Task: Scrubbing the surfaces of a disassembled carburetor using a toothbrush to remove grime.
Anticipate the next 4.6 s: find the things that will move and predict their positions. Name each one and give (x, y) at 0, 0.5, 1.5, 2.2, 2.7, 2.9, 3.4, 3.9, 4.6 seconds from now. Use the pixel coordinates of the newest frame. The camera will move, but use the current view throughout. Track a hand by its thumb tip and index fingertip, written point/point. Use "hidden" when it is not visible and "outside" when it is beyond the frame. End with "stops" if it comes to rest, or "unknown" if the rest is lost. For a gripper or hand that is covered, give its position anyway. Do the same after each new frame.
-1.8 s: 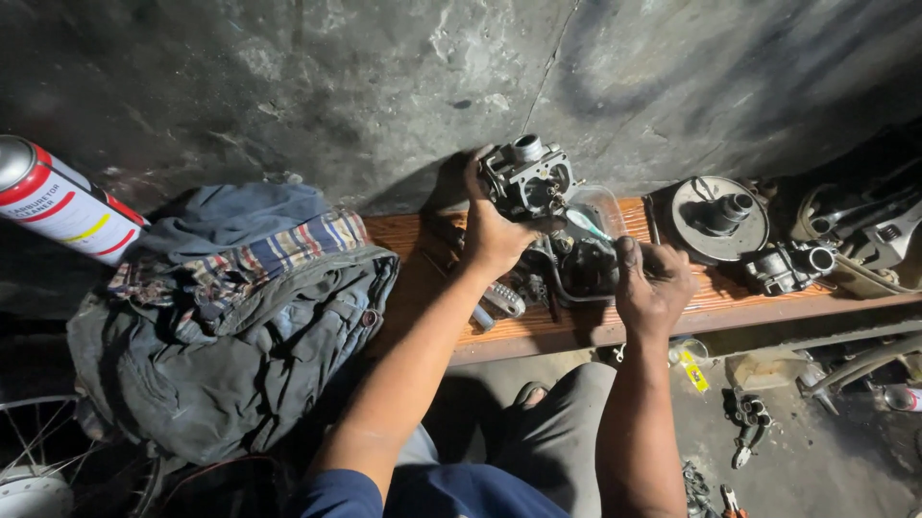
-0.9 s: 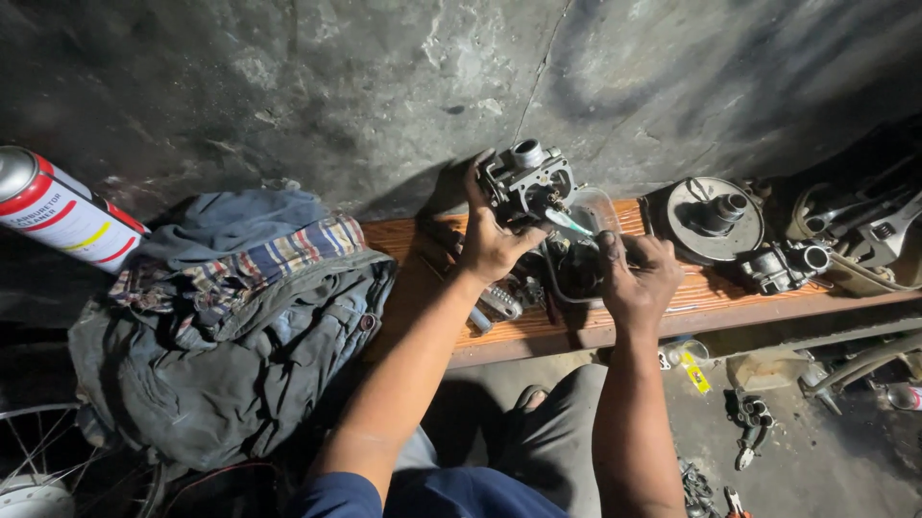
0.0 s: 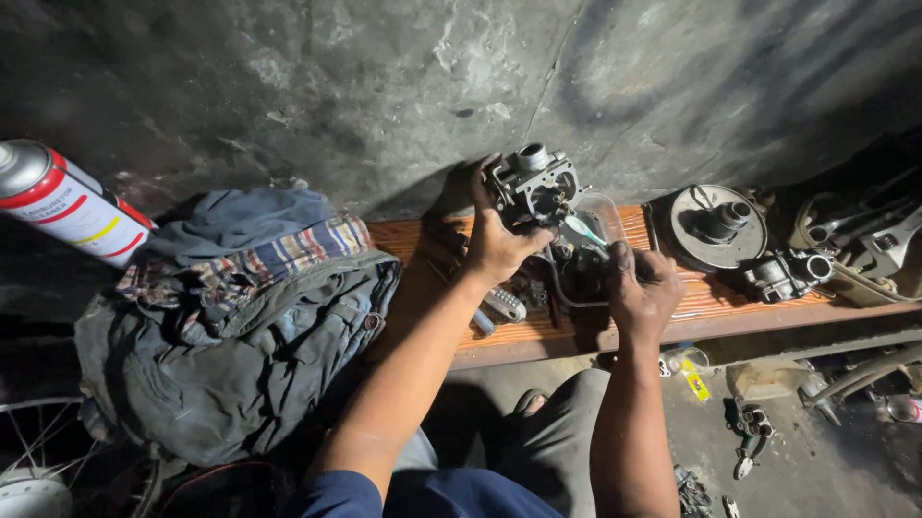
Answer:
white and teal toothbrush: (604, 243) (604, 244) (576, 231) (593, 241) (591, 247) (596, 233) (587, 246) (588, 228) (593, 246)
left hand: (548, 229)/(491, 161) (557, 231)/(499, 161) (560, 227)/(486, 172) (564, 225)/(493, 161) (551, 219)/(493, 167) (559, 225)/(491, 166) (545, 220)/(480, 163) (569, 234)/(500, 168) (555, 219)/(494, 165)
right hand: (621, 246)/(621, 263) (621, 242)/(623, 257) (594, 232)/(591, 253) (612, 246)/(612, 262) (607, 250)/(609, 266) (616, 238)/(615, 257) (602, 249)/(604, 267) (603, 229)/(604, 244) (610, 254)/(617, 267)

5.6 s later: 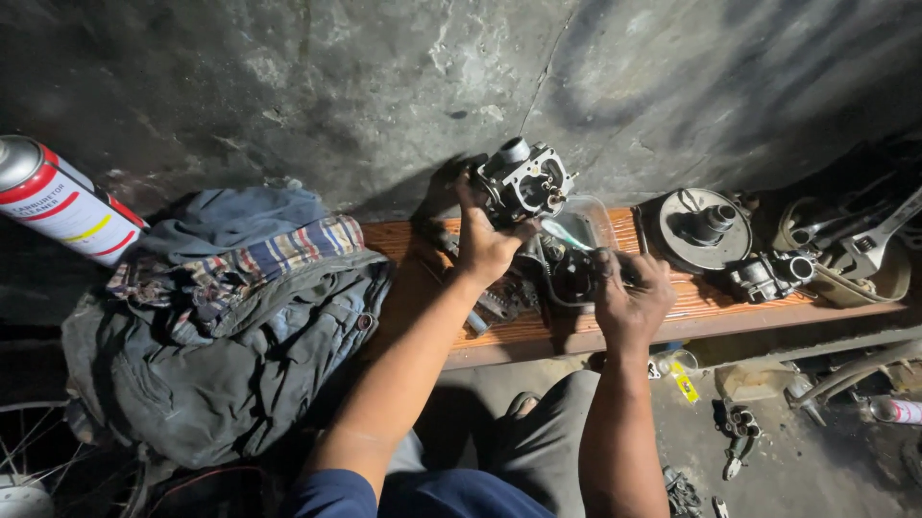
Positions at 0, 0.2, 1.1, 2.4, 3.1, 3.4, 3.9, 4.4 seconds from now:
silver metal carburetor body: (521, 181) (524, 184) (528, 187) (533, 192) (534, 197) (539, 202) stops
white and teal toothbrush: (585, 248) (586, 246) (612, 240) (618, 238) (625, 235) (608, 226) (626, 232) (596, 229)
left hand: (539, 221)/(484, 165) (537, 225)/(485, 173) (542, 230)/(497, 166) (544, 231)/(514, 161) (542, 238)/(510, 157) (543, 245)/(502, 153) (551, 246)/(511, 156) (546, 241)/(503, 156)
right hand: (604, 250)/(605, 263) (603, 246)/(605, 257) (625, 242)/(628, 255) (632, 237)/(631, 253) (640, 236)/(637, 248) (622, 223)/(621, 237) (642, 237)/(632, 253) (611, 226)/(609, 244)

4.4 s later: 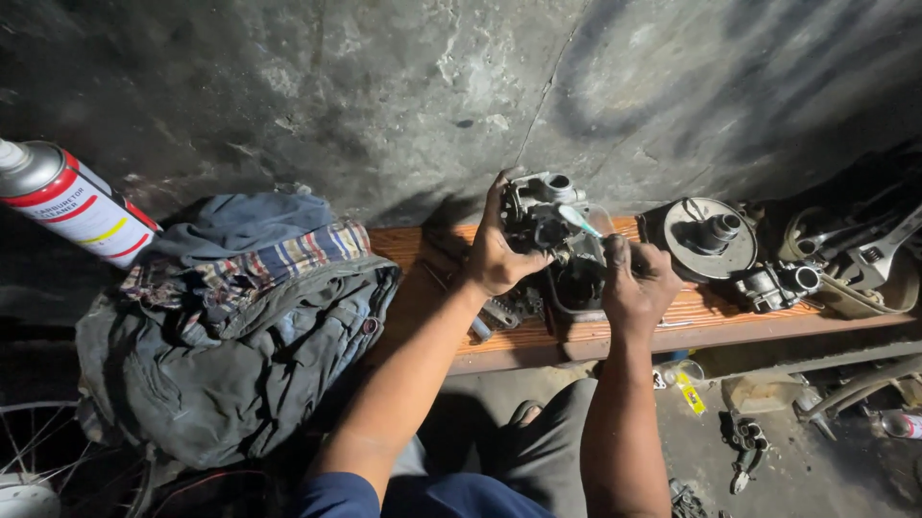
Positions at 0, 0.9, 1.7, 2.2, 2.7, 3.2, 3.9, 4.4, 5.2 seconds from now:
silver metal carburetor body: (543, 213) (550, 217) (543, 216) (541, 219) (556, 246) stops
white and teal toothbrush: (599, 236) (590, 253) (598, 252) (634, 253) (596, 233) (619, 235) (613, 234) stops
left hand: (550, 247)/(508, 164) (538, 249)/(526, 171) (533, 247)/(521, 178) (531, 250)/(525, 184) (540, 280)/(558, 207) (541, 274)/(562, 211) (539, 272)/(561, 209) (547, 276)/(562, 221) (541, 269)/(559, 214)
right hand: (614, 234)/(613, 251) (606, 250)/(619, 264) (613, 246)/(618, 263) (651, 247)/(653, 265) (610, 228)/(631, 231) (640, 231)/(654, 237) (633, 227)/(646, 231) (627, 228)/(670, 247) (627, 222)/(661, 227)

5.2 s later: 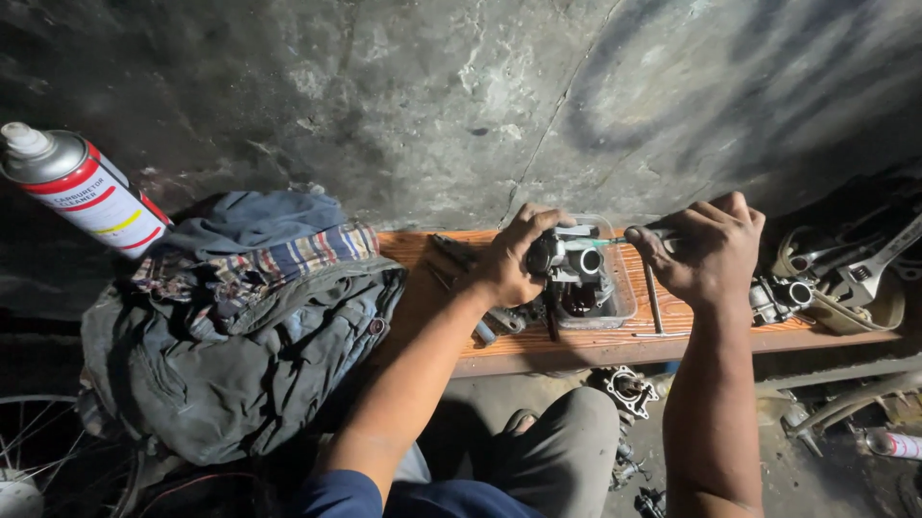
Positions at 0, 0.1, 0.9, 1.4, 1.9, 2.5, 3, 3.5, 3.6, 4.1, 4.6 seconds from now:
silver metal carburetor body: (565, 256) (565, 255) (565, 254) (570, 255) (553, 225) (537, 222) (540, 230) (540, 225) (547, 233) (548, 231) (537, 231)
white and teal toothbrush: (615, 242) (614, 240) (619, 235) (626, 224) (634, 219) (616, 234) (615, 248) (624, 250) (619, 254) (631, 245) (613, 250)
left hand: (548, 274)/(569, 220) (551, 272)/(570, 222) (544, 277)/(569, 215) (560, 310)/(565, 202) (543, 251)/(528, 185) (510, 216)/(519, 181) (517, 230)/(522, 187) (513, 228)/(523, 186) (524, 235)/(535, 188) (529, 233)/(536, 184) (524, 245)/(534, 188)
right hand: (633, 231)/(665, 237) (628, 231)/(662, 234) (637, 218)/(675, 234) (651, 216)/(677, 232) (651, 228)/(668, 233) (636, 237)/(647, 257) (632, 253)/(657, 260) (650, 258)/(661, 266) (642, 262)/(653, 271) (650, 249)/(670, 247) (632, 255)/(644, 260)

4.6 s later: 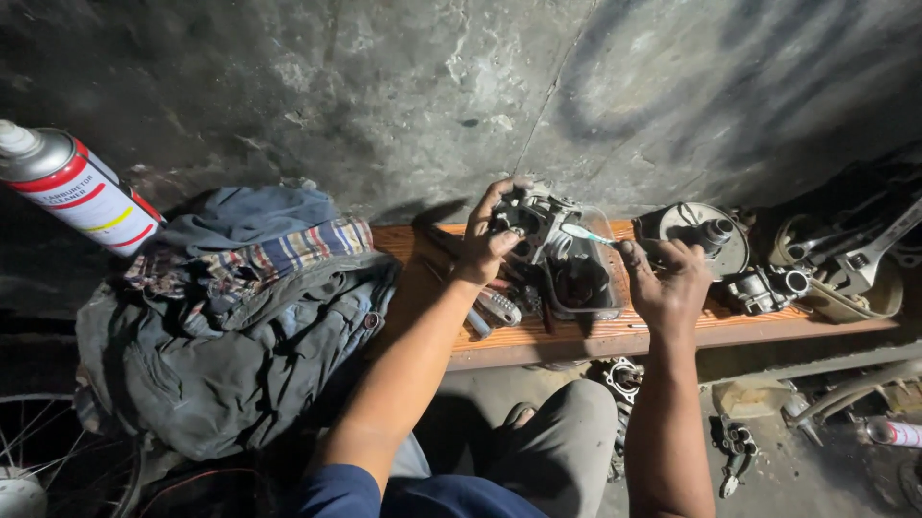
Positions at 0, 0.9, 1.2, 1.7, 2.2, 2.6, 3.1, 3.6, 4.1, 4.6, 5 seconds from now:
silver metal carburetor body: (530, 223) (538, 218) (535, 218) (535, 219) (528, 216) (524, 214) (521, 215) stops
white and teal toothbrush: (608, 242) (620, 237) (616, 230) (607, 236) (633, 229) (598, 236) (610, 239) (587, 244) (595, 232) (596, 248) (590, 239)
left hand: (517, 237)/(526, 180) (521, 230)/(523, 182) (519, 231)/(523, 183) (516, 226)/(524, 179) (504, 217)/(517, 173) (493, 218)/(507, 170) (479, 213)/(493, 171) (476, 205)/(471, 179) (481, 199)/(480, 188) (482, 203)/(484, 191) (471, 195)/(492, 187)
right hand: (627, 246)/(639, 251) (637, 240)/(655, 235) (632, 236)/(644, 233) (618, 237)/(642, 234) (651, 231)/(656, 239) (615, 240)/(629, 252) (627, 240)/(639, 250) (603, 255)/(617, 261) (607, 233)/(624, 244) (609, 245)/(620, 257) (602, 238)/(607, 247)

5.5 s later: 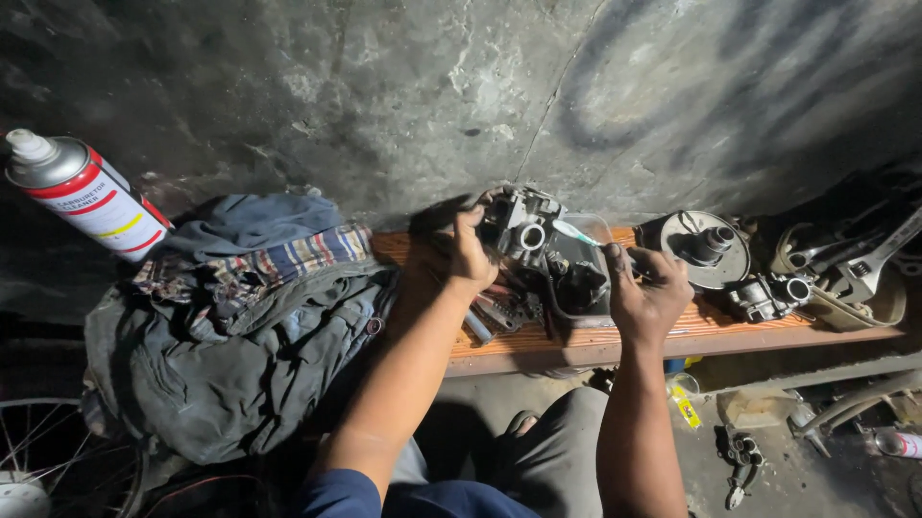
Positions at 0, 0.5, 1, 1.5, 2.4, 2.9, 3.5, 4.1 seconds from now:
left hand: (490, 203)/(494, 193) (498, 221)/(498, 173) (504, 231)/(507, 177) (508, 232)/(510, 185) (500, 227)/(504, 185) (507, 230)/(521, 186) (502, 226)/(512, 188) (500, 231)/(518, 194)
right hand: (610, 245)/(623, 254) (600, 261)/(616, 272) (611, 258)/(626, 272) (614, 249)/(635, 255) (622, 248)/(639, 252) (602, 246)/(610, 253) (622, 254)/(638, 261) (614, 259)/(633, 261)

